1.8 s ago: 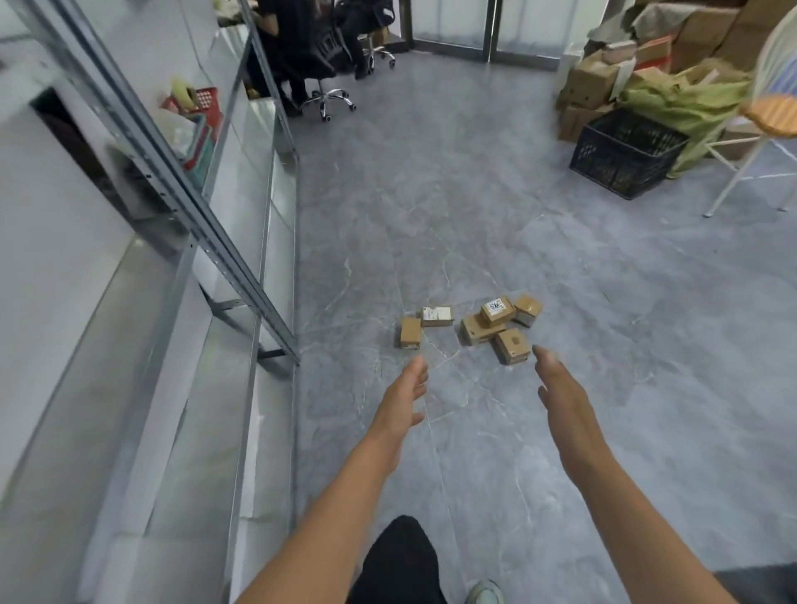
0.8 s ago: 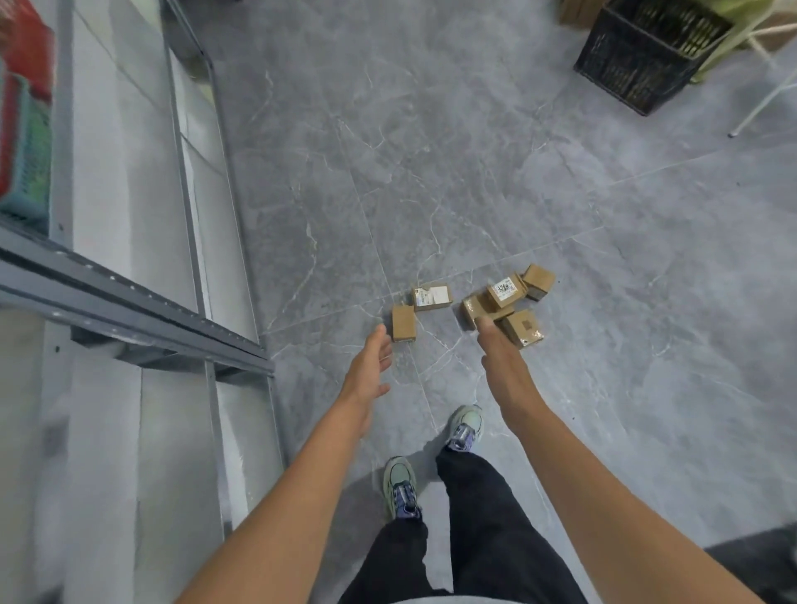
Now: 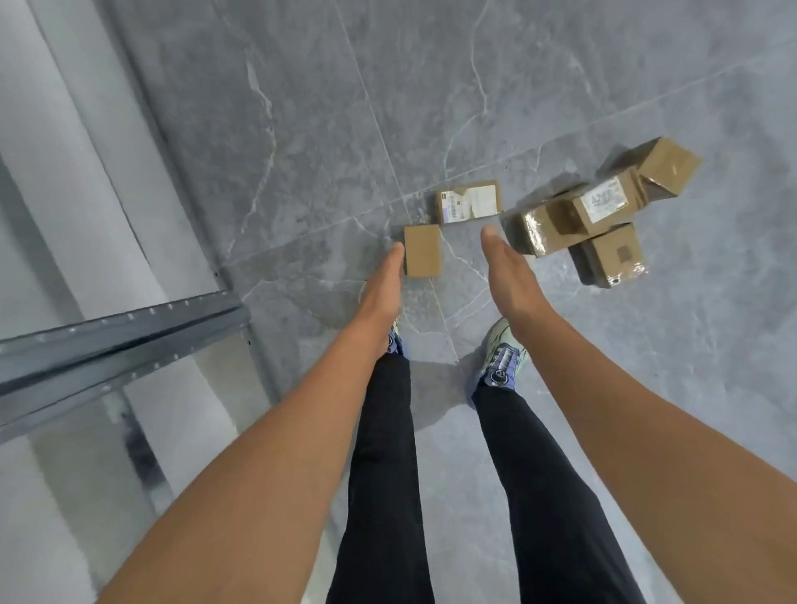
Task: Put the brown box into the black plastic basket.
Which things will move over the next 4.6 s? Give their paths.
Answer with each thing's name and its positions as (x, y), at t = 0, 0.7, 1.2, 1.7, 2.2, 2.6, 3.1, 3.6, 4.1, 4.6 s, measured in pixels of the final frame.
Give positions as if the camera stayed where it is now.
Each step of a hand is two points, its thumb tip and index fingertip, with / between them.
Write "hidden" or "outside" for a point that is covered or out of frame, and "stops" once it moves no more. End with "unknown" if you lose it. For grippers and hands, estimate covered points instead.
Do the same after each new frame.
plain brown cardboard box: (423, 250) (425, 251) (441, 231) outside hidden hidden hidden outside outside outside
left hand: (400, 247)/(411, 258) (408, 229)/(425, 243) (411, 210)/(439, 214) outside unknown
right hand: (489, 226)/(487, 233) (443, 232)/(433, 241) (482, 211)/(453, 220) outside unknown

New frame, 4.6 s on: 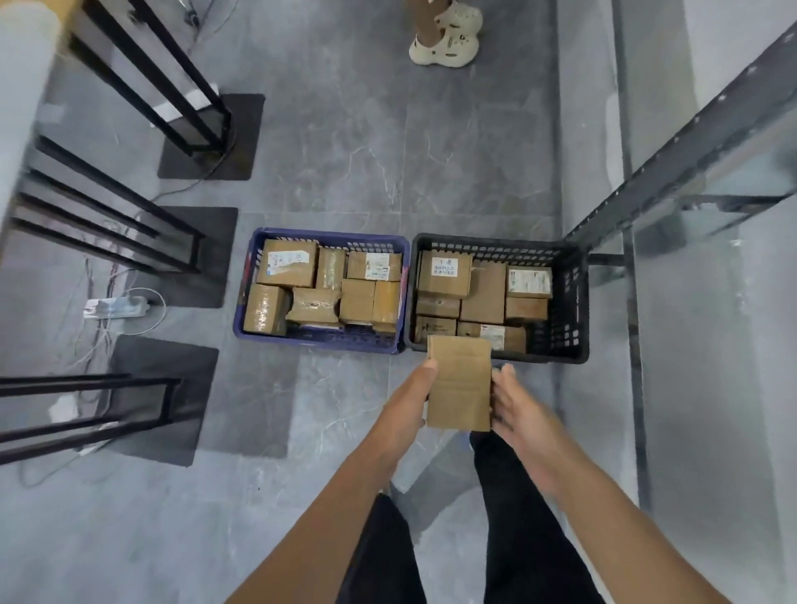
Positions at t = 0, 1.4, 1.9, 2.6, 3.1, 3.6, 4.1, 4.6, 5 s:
plain brown cardboard box: (460, 382) (437, 298) (435, 302) stops
left hand: (430, 360)/(446, 358) (428, 303)/(432, 314) (424, 309)/(428, 318) (424, 303)/(430, 315) (427, 305)/(430, 312) (429, 306)/(430, 323) (361, 234)/(371, 242) (104, 319)/(156, 299) outside
right hand: (502, 370)/(477, 371) (454, 295)/(452, 294) (451, 285)/(453, 291) (453, 308)/(450, 297) (455, 312)/(461, 305) (460, 307)/(465, 304) (454, 227)/(455, 229) (324, 152)/(307, 154) outside

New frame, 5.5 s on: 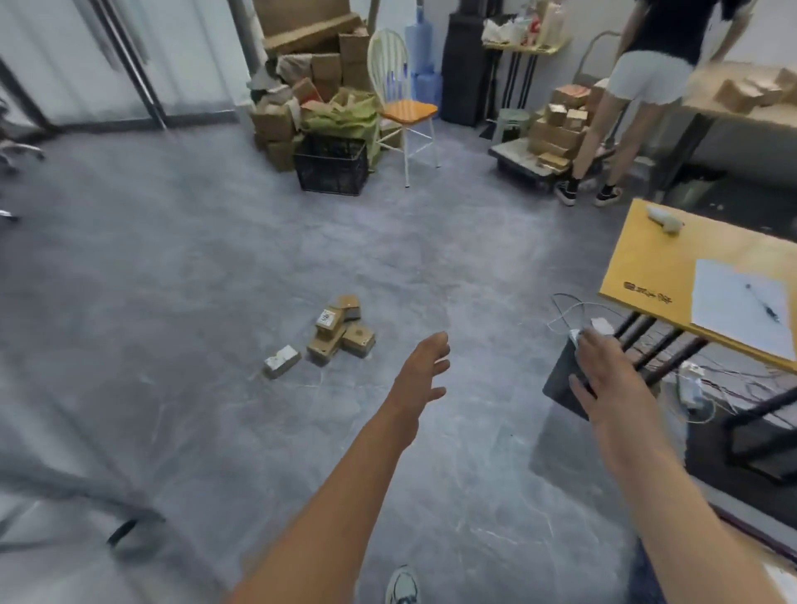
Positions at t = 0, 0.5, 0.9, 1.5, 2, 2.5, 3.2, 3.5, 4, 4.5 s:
taped brown box with torn shipping label: (281, 361) (281, 361) (281, 361) (281, 361) (281, 361) (281, 361) (281, 361) (281, 361) (278, 351) (260, 271)
left hand: (443, 335)/(448, 334) (305, 353)/(315, 355) (324, 317)/(330, 325) (323, 285)/(332, 295) (269, 279)/(280, 291) (245, 282)/(252, 297) (256, 328)/(264, 330) (260, 345)/(269, 348) (256, 346)/(268, 347) (233, 263)/(246, 265)
right hand: (601, 336)/(585, 326) (413, 303)/(404, 302) (412, 270)/(402, 276) (382, 239)/(374, 251) (315, 230)/(313, 242) (278, 247)/(280, 259) (283, 310)/(294, 326) (284, 328)/(295, 340) (278, 325)/(284, 342) (270, 246)/(269, 262)

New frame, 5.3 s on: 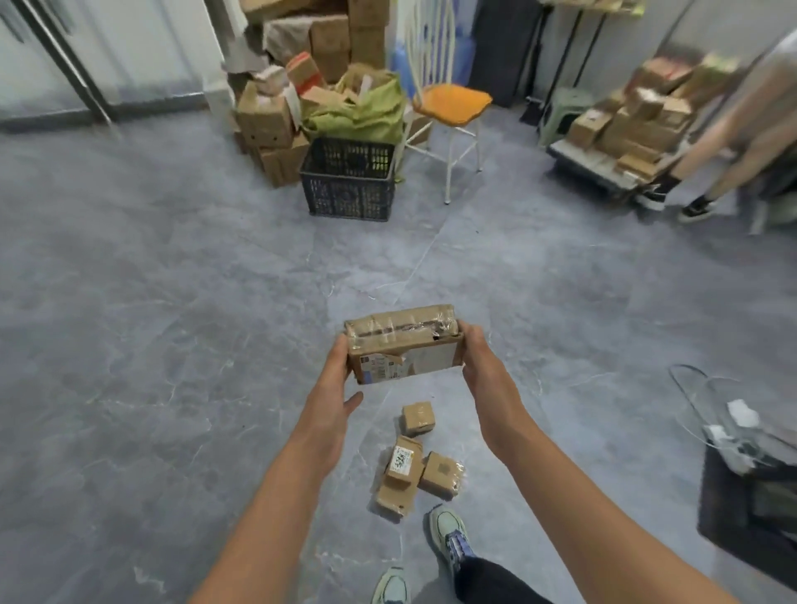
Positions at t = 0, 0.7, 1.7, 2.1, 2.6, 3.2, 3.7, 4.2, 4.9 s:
taped brown box with torn shipping label: (405, 345) outside hidden hidden hidden outside outside outside outside
left hand: (342, 334)/(364, 325) outside unknown
right hand: (473, 322)/(439, 320) outside unknown

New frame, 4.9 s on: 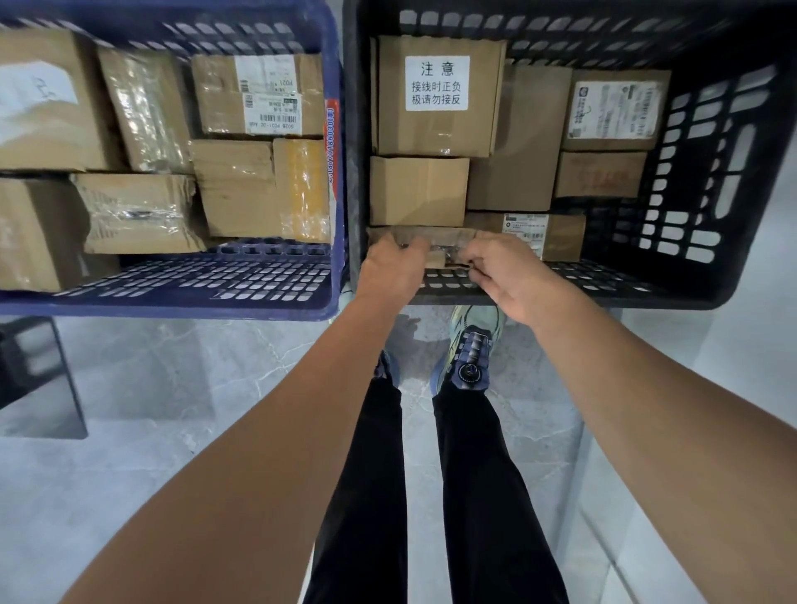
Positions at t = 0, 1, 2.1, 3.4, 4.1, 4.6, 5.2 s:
left hand: (422, 237)/(404, 240) outside unknown

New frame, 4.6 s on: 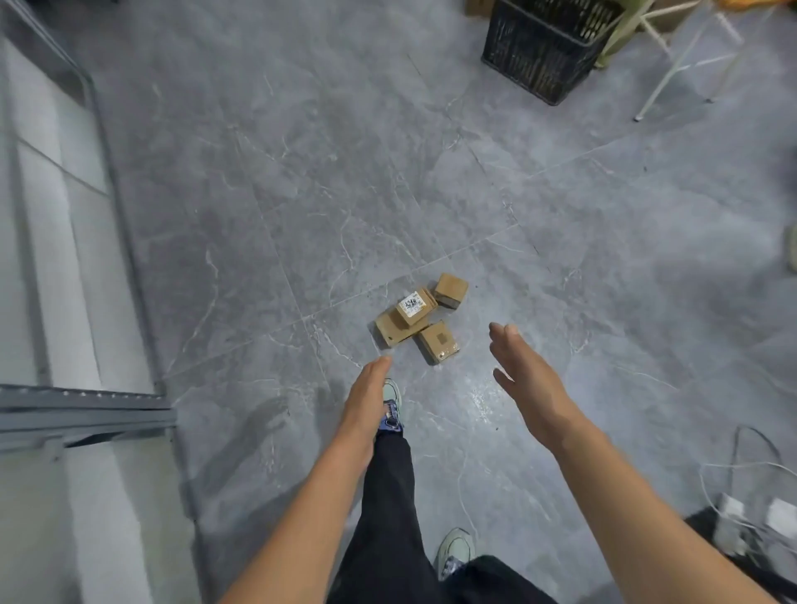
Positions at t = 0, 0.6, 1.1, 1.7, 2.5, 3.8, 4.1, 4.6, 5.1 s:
brown box with handwritten white label: (415, 306) (415, 306) (415, 306) (425, 275) (542, 160) outside outside outside outside
left hand: (387, 360)/(396, 361) (393, 290)/(393, 295) (404, 296)/(413, 302) (405, 265)/(420, 267) (513, 119)/(531, 127) unknown
right hand: (506, 329)/(491, 325) (451, 259)/(448, 274) (432, 280)/(433, 288) (452, 258)/(445, 268) (602, 156)/(579, 148) outside unknown

